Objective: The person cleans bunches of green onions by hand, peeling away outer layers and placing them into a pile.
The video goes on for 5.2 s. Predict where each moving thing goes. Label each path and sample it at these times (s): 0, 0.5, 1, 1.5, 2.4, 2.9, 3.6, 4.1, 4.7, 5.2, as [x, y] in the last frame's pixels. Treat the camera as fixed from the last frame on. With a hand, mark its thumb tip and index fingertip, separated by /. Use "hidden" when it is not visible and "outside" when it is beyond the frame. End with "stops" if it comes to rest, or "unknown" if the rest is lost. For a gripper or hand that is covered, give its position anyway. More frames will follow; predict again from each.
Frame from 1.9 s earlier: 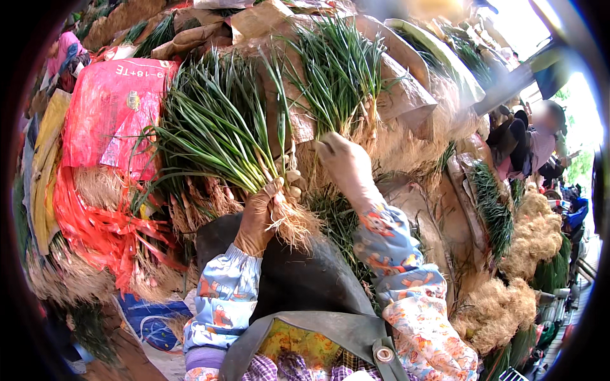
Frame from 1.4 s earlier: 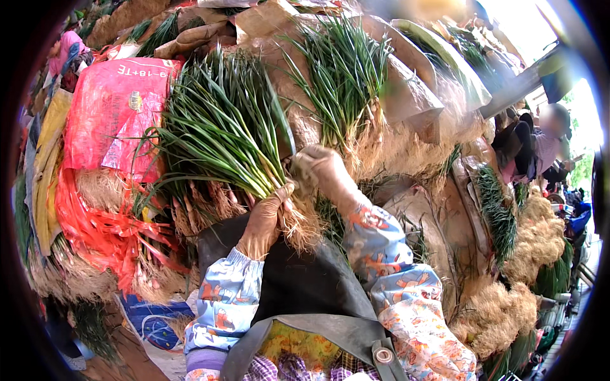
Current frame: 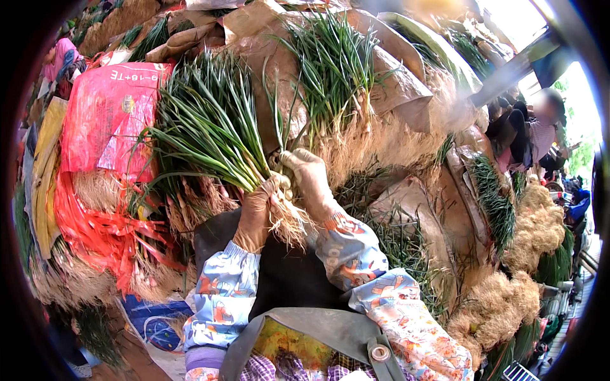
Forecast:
large bunch of green onions: [238, 162] [233, 167] [239, 160] [240, 163] [233, 166] [225, 170] [229, 164] [233, 170] [240, 168] [225, 164]
left hand: [273, 179]/[276, 182] [264, 183]/[276, 187] [272, 182]/[281, 167] [273, 184]/[279, 178] [277, 189]/[286, 190] [253, 191]/[264, 188] [261, 178]/[270, 180] [266, 188]/[278, 170] [277, 190]/[288, 189] [261, 183]/[269, 168]
right hand: [287, 147]/[286, 153] [274, 149]/[269, 158] [307, 141]/[317, 145] [325, 152]/[334, 151] [285, 162]/[289, 166] [291, 170]/[280, 176] [280, 151]/[285, 159] [329, 160]/[333, 162] [285, 172]/[283, 180] [311, 129]/[319, 131]

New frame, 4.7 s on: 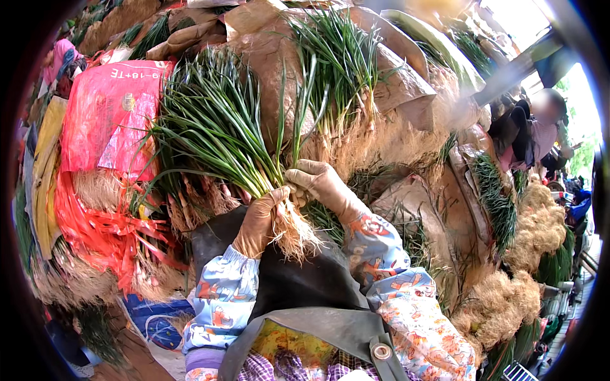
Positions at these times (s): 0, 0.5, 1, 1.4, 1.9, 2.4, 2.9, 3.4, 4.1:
large bunch of green onions: [244, 166] [229, 162] [240, 163] [230, 164] [233, 163] [207, 160] [236, 157] [245, 161] [240, 162]
left hand: [282, 188]/[293, 187] [266, 181]/[274, 166] [281, 184]/[288, 193] [263, 185]/[272, 185] [266, 187]/[273, 190] [219, 193]/[230, 172] [275, 182]/[282, 173] [290, 186]/[296, 188] [279, 183]/[287, 189]
right hand: [290, 170]/[288, 178] [315, 126]/[324, 129] [292, 155]/[297, 159] [274, 151]/[269, 159] [314, 127]/[318, 116] [333, 190]/[322, 190] [345, 91]/[341, 93] [291, 150]/[297, 156] [296, 149]/[297, 158]

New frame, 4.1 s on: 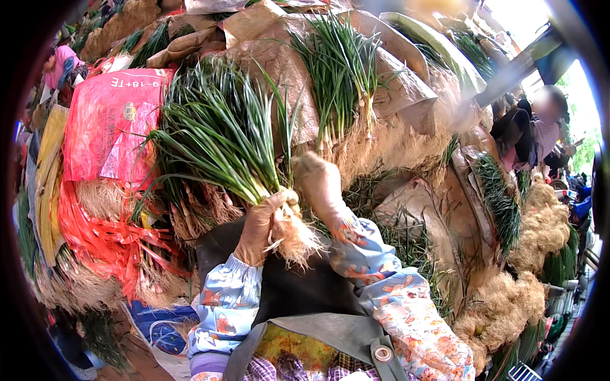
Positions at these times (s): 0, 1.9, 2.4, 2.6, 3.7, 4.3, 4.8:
large bunch of green onions: [243, 171] [246, 173] [246, 173] [245, 173] [260, 169] [248, 172] [253, 169]
left hand: [282, 192]/[290, 197] [283, 202]/[289, 198] [268, 202]/[280, 201] [270, 200]/[282, 202] [303, 188]/[309, 180] [285, 194]/[296, 177] [290, 195]/[296, 196]
right hand: [299, 157]/[301, 166] [328, 150]/[327, 152] [283, 175]/[277, 186] [280, 173]/[279, 182] [350, 116]/[349, 124] [315, 119]/[317, 125] [297, 154]/[297, 156]

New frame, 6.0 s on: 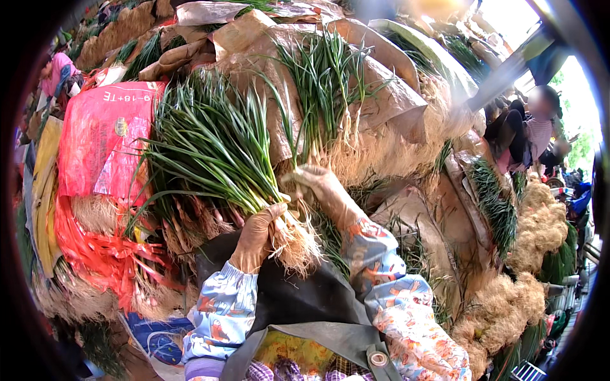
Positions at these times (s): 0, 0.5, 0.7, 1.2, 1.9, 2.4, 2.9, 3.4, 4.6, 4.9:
large bunch of green onions: [242, 181] [239, 185] [236, 186] [235, 180] [241, 189] [229, 190] [229, 196] [241, 190] [250, 183] [245, 184]
left hand: [281, 202]/[289, 199] [278, 209]/[283, 209] [272, 211]/[278, 212] [268, 210]/[279, 190] [282, 210]/[290, 211] [257, 217]/[264, 208] [252, 221]/[262, 213] [273, 215]/[283, 201] [286, 210]/[293, 209] [278, 210]/[290, 206]
right hand: [295, 172]/[288, 178] [277, 166]/[278, 169] [284, 174]/[289, 177] [340, 100]/[351, 102] [282, 158]/[280, 157] [312, 172]/[309, 176] [279, 188]/[283, 192] [313, 153]/[322, 156] [299, 172]/[302, 171] [311, 192]/[311, 189]

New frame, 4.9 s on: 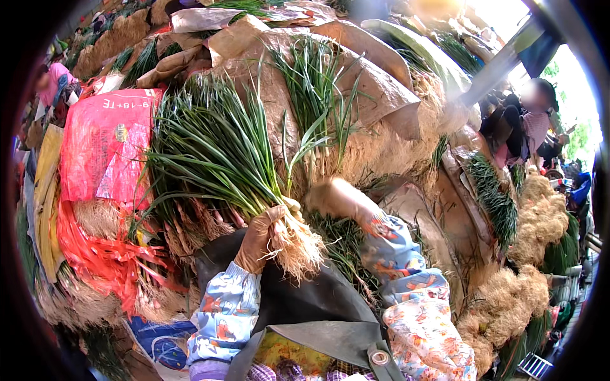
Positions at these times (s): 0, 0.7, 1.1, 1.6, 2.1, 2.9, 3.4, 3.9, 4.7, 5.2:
large bunch of green onions: [244, 185] [244, 186] [244, 184] [240, 192] [251, 189] [244, 196] [179, 169] [241, 185] [224, 185] [236, 192]
left hand: [277, 209]/[288, 205] [276, 205]/[284, 198] [278, 203]/[286, 188] [272, 211]/[277, 187] [282, 210]/[296, 204] [264, 219]/[282, 199] [230, 195]/[241, 167] [273, 211]/[285, 209] [259, 209]/[271, 195] [279, 211]/[287, 212]
right hand: [309, 191]/[309, 188] [356, 154]/[350, 154] [323, 196]/[323, 198] [331, 206]/[327, 203] [291, 152]/[290, 160] [286, 218]/[277, 216] [323, 153]/[328, 153] [285, 169]/[284, 179] [321, 115]/[329, 115] [293, 166]/[296, 166]

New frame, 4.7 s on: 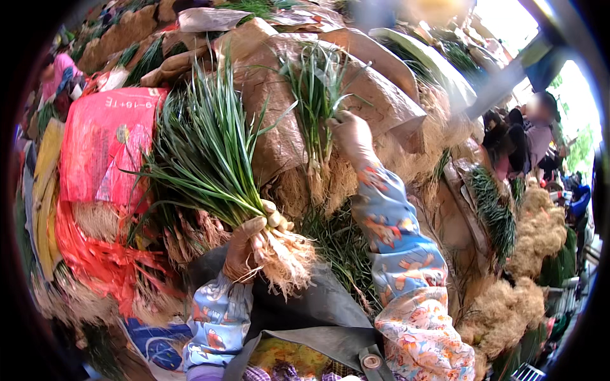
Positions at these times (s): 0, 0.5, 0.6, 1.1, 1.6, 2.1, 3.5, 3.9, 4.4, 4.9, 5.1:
large bunch of green onions: [229, 194] [241, 200] [245, 201] [241, 202] [223, 198] [250, 197] [237, 196] [240, 196] [234, 197] [240, 197] [249, 195]
left hand: [264, 220]/[276, 207] [283, 222]/[291, 223] [278, 225]/[288, 225] [267, 229]/[275, 224] [250, 221]/[264, 194] [284, 221]/[290, 223] [263, 221]/[275, 203] [273, 219]/[285, 205] [261, 221]/[276, 210] [279, 220]/[285, 210] [283, 217]/[289, 217]
right hand: [328, 125]/[336, 125] [298, 176]/[301, 176] [316, 169]/[314, 173] [271, 174]/[267, 183] [325, 185]/[327, 189] [287, 187]/[289, 190] [322, 205]/[323, 208] [319, 138]/[324, 137] [321, 184]/[320, 188] [315, 149]/[320, 150] [287, 180]/[290, 182]

